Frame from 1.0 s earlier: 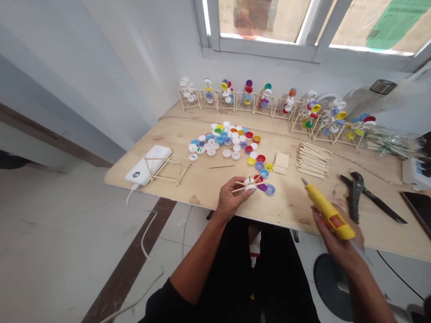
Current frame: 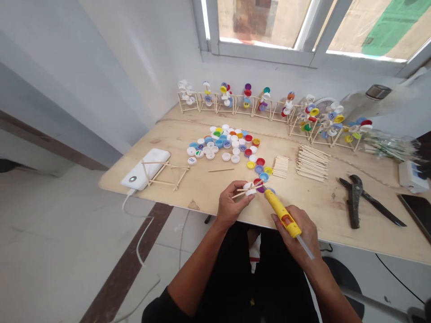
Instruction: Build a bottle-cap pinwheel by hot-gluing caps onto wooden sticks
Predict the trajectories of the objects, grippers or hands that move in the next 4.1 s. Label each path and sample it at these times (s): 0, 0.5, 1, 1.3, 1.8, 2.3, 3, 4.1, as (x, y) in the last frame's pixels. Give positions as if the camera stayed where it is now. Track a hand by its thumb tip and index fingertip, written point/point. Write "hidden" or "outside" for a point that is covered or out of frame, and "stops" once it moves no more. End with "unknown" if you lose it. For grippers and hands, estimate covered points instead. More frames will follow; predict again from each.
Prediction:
yellow hot glue gun: (284, 214) (284, 213) (281, 215) (285, 214) (282, 216) (285, 214) (292, 220) (365, 211)
right hand: (275, 216)/(281, 220) (275, 215)/(282, 219) (276, 217)/(281, 222) (278, 215)/(284, 220) (277, 217)/(280, 222) (280, 215)/(283, 220) (284, 222)/(286, 222) (365, 224)/(362, 205)

